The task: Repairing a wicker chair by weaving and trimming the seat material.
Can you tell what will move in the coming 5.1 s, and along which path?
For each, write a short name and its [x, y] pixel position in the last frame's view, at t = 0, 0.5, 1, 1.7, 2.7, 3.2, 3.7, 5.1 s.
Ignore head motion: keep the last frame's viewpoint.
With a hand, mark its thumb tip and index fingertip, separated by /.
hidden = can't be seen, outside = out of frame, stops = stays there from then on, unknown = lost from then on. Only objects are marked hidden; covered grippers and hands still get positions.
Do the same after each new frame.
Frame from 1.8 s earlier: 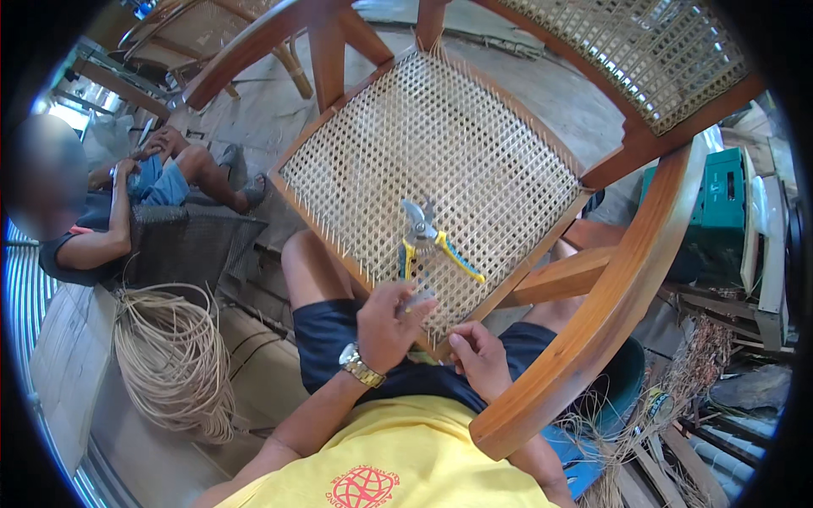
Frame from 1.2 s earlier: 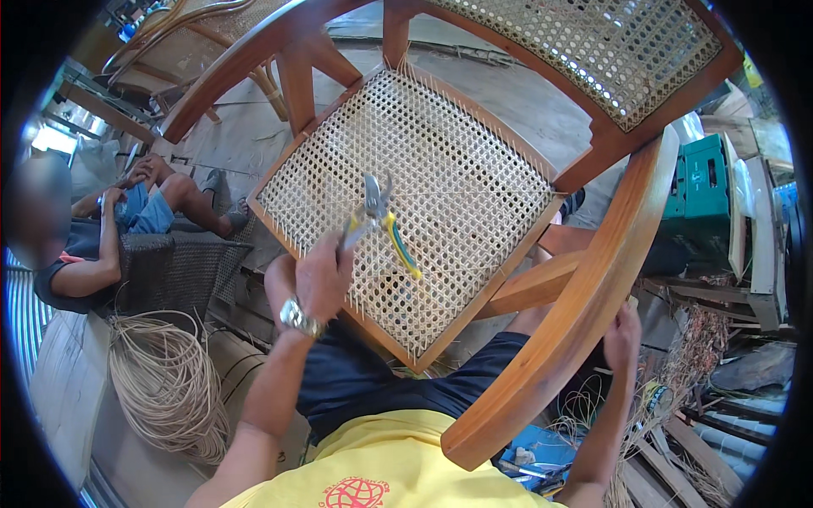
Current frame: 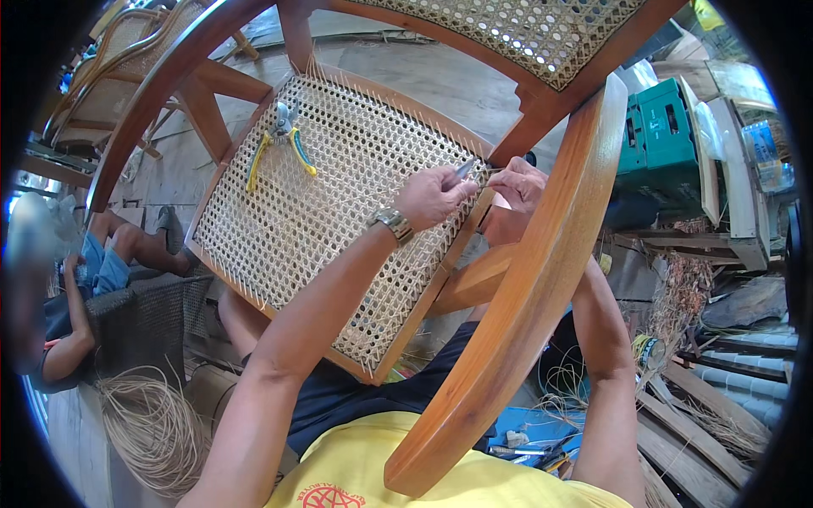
small metal knife: [460, 173] [468, 170] [477, 181] [475, 193] [477, 189] [474, 190] [471, 191] [471, 179]
thin rattan strand: [486, 182] [520, 173] [526, 160] [539, 152] [534, 152] [538, 152] [533, 153] [530, 149]
left hand: [469, 187]/[461, 193] [483, 180]/[483, 192] [475, 194]/[464, 200] [467, 200]/[463, 219] [471, 193]/[467, 202] [472, 203]/[466, 212] [463, 200]/[458, 214] [462, 175]/[448, 181]
right hand: [497, 186]/[492, 182] [509, 195]/[505, 195] [493, 177]/[491, 178] [492, 169]/[493, 165] stops

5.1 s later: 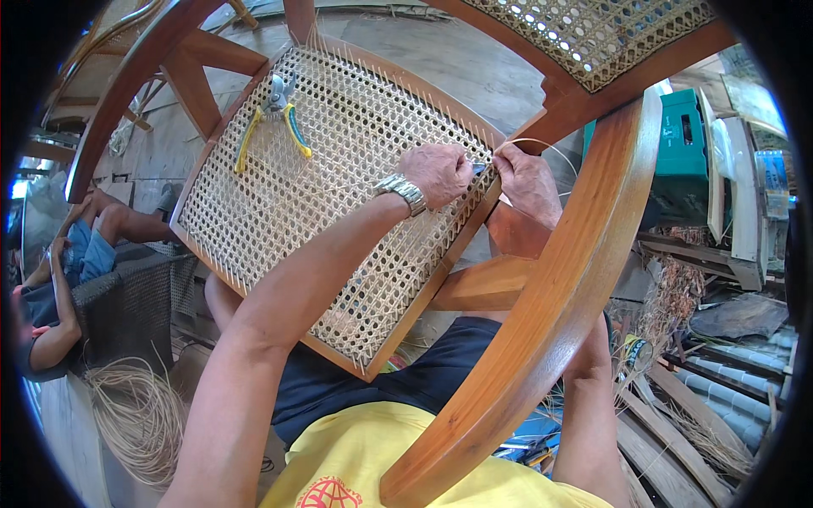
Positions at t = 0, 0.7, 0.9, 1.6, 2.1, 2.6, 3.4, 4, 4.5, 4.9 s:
small metal knife: [478, 169] hidden hidden hidden hidden hidden hidden hidden hidden [338, 193]
thin rattan strand: [544, 144] [544, 141] [548, 143] [554, 149] [478, 166] [457, 162] [478, 161] [473, 162] [483, 162] [408, 180]
left hand: [469, 164]/[453, 169] [468, 166]/[463, 159] [482, 155]/[479, 149] [486, 175]/[462, 166] [438, 177]/[403, 173] [439, 168]/[412, 167] [460, 188]/[447, 190] [457, 186]/[445, 197] [470, 170]/[453, 165] [362, 192]/[330, 205]
right hand: [497, 158]/[499, 157] [498, 154]/[499, 149] [498, 156]/[498, 148] [494, 162]/[493, 160] [552, 184]/[543, 178] [472, 159]/[470, 159] [496, 143]/[496, 147] [487, 161]/[486, 160] [493, 165]/[493, 163] [471, 166]/[468, 158]

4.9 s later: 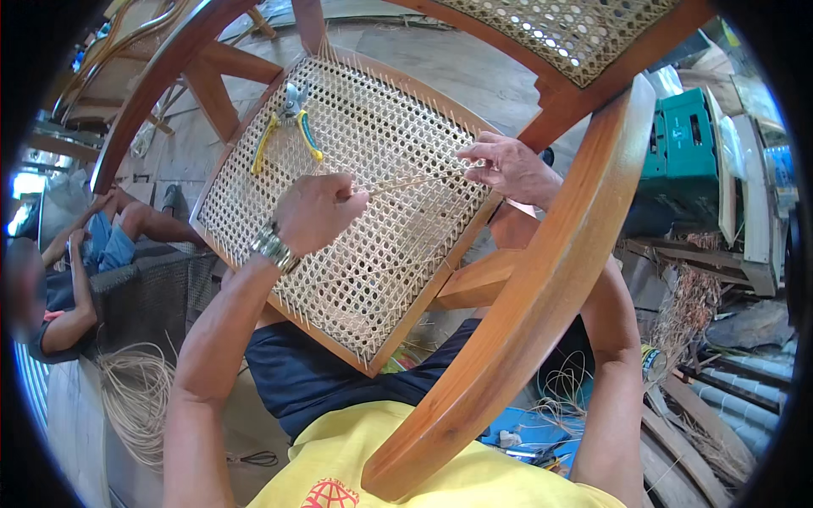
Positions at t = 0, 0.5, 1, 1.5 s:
small metal knife: [346, 193] [441, 190] [462, 185] hidden
thin rattan strand: [413, 182] [460, 176] [477, 174] [479, 174]
left hand: [368, 192]/[338, 204] [439, 195]/[433, 206] [443, 194]/[431, 201] [462, 196]/[456, 200]
right hand: [473, 169]/[471, 161] [476, 166]/[474, 165] [483, 153]/[483, 153] [487, 161]/[486, 159]

